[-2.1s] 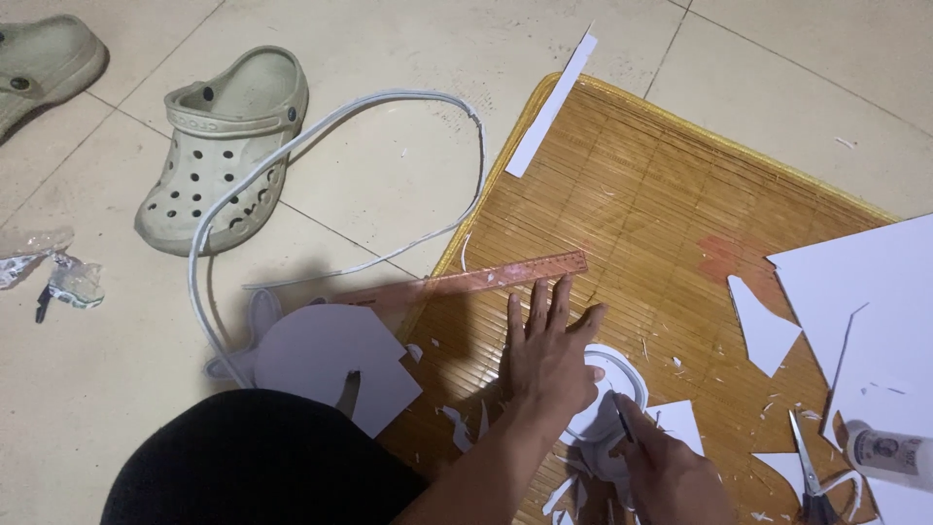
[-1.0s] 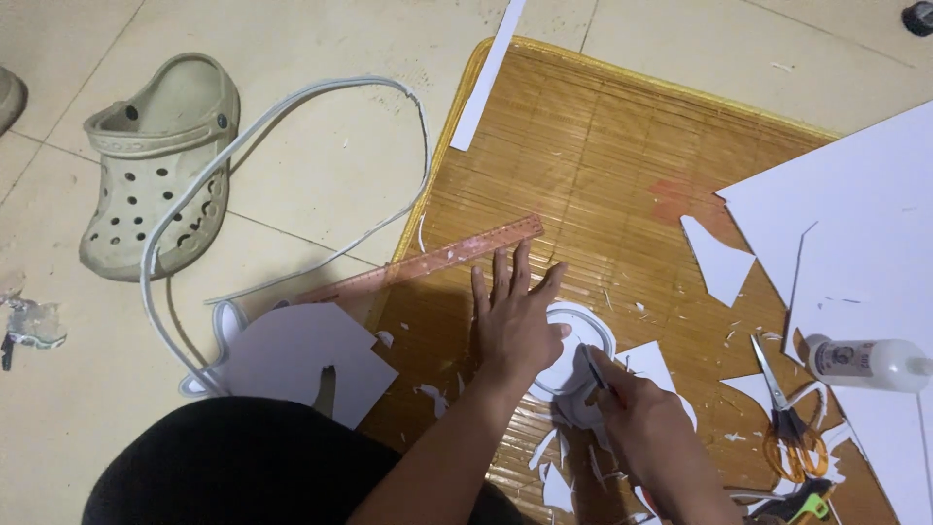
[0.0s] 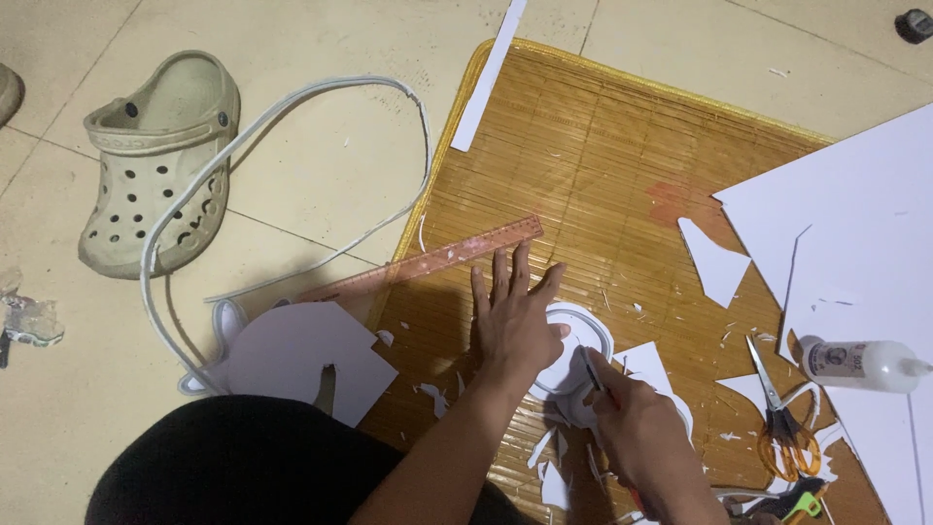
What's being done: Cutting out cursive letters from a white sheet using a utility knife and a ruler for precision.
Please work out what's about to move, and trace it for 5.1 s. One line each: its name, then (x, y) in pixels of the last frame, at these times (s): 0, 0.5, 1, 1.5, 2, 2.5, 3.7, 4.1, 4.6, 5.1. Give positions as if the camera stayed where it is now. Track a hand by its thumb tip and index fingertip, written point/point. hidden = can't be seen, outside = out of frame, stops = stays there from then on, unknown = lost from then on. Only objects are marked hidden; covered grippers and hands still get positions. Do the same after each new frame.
utility knife: (595, 376) (593, 375) (591, 373) (590, 374) (589, 376) (588, 379) (639, 378) (627, 368) stops
white cursive letter cutout with grey strip: (573, 373) (573, 372) (573, 370) (573, 372) (573, 372) (574, 372) (629, 332) (639, 335) stops
left hand: (561, 328)/(556, 263) (562, 327)/(556, 263) (561, 326)/(556, 261) (561, 325)/(556, 261) (563, 325)/(555, 260) (563, 323)/(556, 260) (561, 295)/(557, 281) (573, 324)/(575, 278) stops
right hand: (599, 399)/(594, 366) (599, 400)/(592, 361) (600, 398)/(592, 365) (599, 404)/(591, 364) (598, 404)/(592, 368) (593, 405)/(590, 366) (638, 411)/(647, 368) (629, 396)/(618, 352) (639, 404)/(615, 348) (629, 395)/(608, 350)

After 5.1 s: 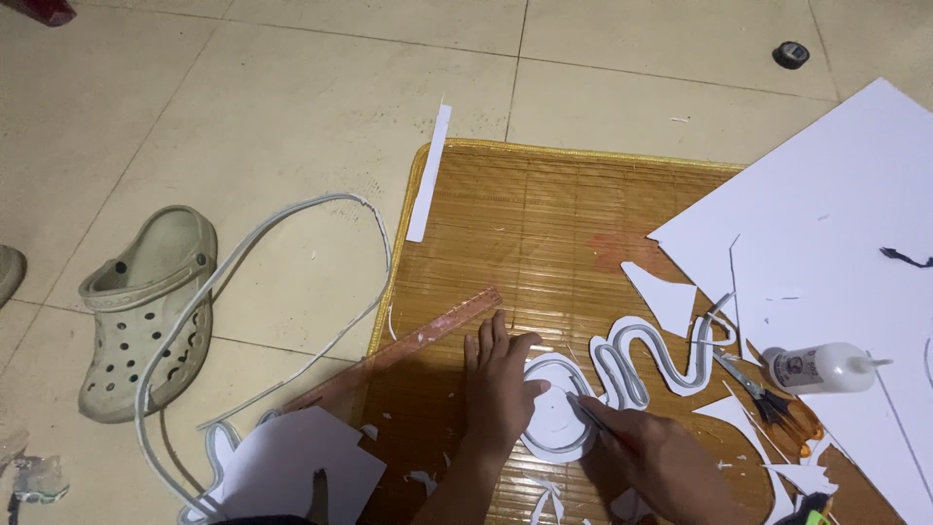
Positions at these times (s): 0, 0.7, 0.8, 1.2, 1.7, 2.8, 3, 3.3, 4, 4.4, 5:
utility knife: (598, 421) (598, 423) (598, 423) (595, 424) (588, 417) (582, 419) (581, 415) (566, 413) (721, 402) (583, 396) (567, 402)
white cursive letter cutout with grey strip: (606, 386) (606, 386) (606, 387) (605, 386) (601, 386) (602, 392) (603, 390) (594, 379) (578, 357) (574, 353) (570, 355)
left hand: (542, 384)/(535, 343) (541, 383)/(534, 344) (541, 383)/(535, 343) (541, 382)/(533, 343) (540, 378)/(535, 344) (537, 377)/(532, 340) (544, 378)/(557, 351) (555, 374)/(545, 354) (536, 361)/(524, 349) (536, 362)/(527, 350) (532, 362)/(536, 351)
right hand: (609, 447)/(580, 405) (609, 449)/(582, 406) (604, 444)/(584, 407) (614, 451)/(581, 404) (609, 442)/(573, 403) (591, 447)/(577, 405) (597, 451)/(577, 404) (580, 450)/(562, 417) (690, 424)/(726, 396) (585, 423)/(582, 391) (595, 431)/(558, 387)

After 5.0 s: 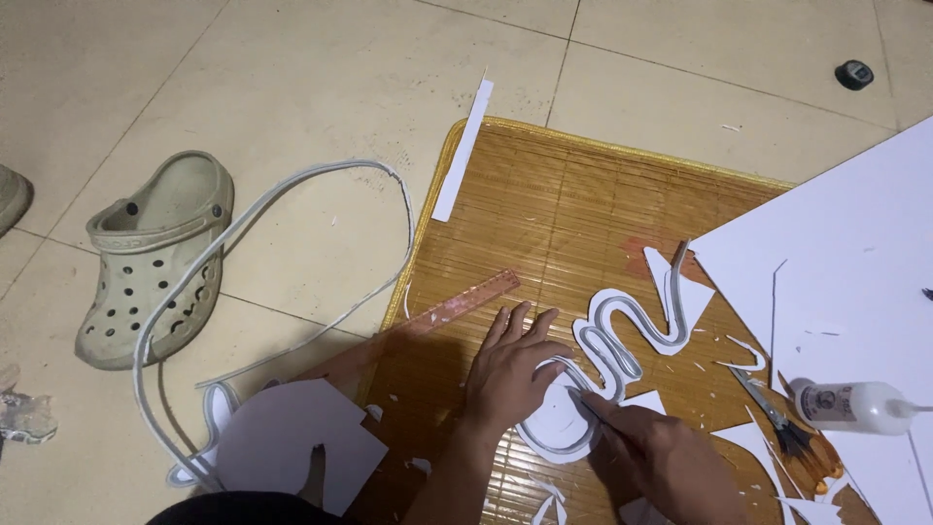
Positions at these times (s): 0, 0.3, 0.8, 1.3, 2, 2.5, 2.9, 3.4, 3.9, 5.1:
right hand: (618, 447)/(584, 396) (616, 445)/(583, 395) (619, 453)/(578, 398) (624, 444)/(575, 401) (606, 443)/(579, 401) (615, 447)/(580, 401) (616, 445)/(585, 399) (624, 456)/(585, 398) (608, 475)/(581, 404) (615, 457)/(585, 403)

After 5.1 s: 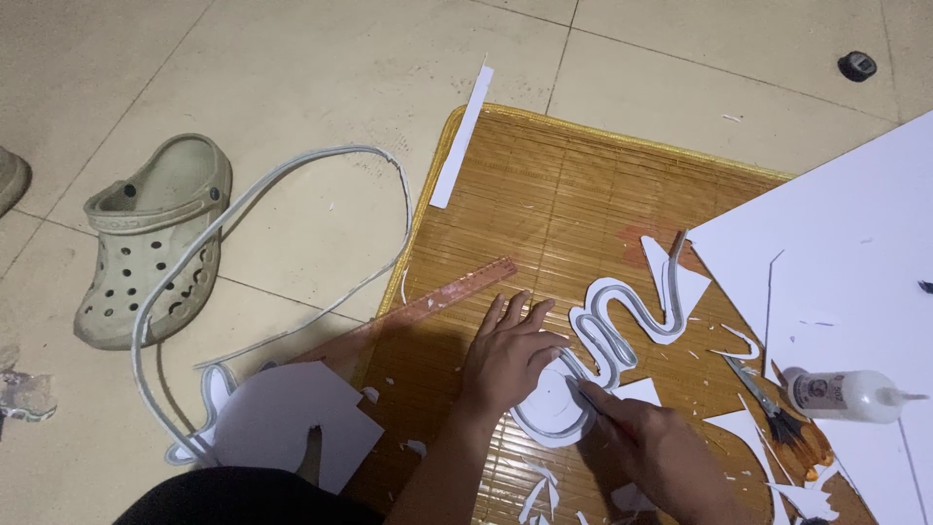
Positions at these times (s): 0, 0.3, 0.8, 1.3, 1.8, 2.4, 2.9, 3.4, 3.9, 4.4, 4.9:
right hand: (608, 441)/(580, 388) (603, 431)/(582, 390) (606, 435)/(582, 391) (613, 438)/(580, 391) (601, 434)/(578, 386) (620, 446)/(583, 398) (617, 439)/(585, 399) (621, 438)/(577, 381) (618, 442)/(578, 386) (611, 438)/(591, 416) (607, 422)/(591, 398)

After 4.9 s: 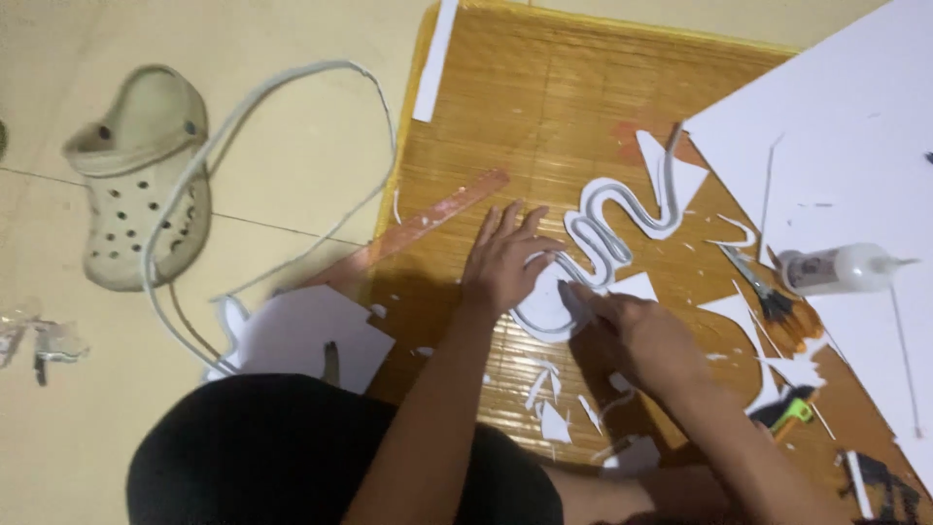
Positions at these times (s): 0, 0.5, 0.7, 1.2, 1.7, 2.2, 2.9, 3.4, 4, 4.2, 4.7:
utility knife: (586, 303) (586, 316) (587, 314) (584, 311) (583, 311) (583, 312) (581, 313) (580, 314) (576, 314) (575, 316) (575, 325)
right hand: (600, 326)/(584, 306) (597, 337)/(571, 298) (597, 341)/(572, 299) (611, 345)/(571, 300) (607, 341)/(568, 298) (597, 340)/(570, 299) (593, 339)/(571, 301) (590, 337)/(571, 305) (577, 341)/(571, 308) stops

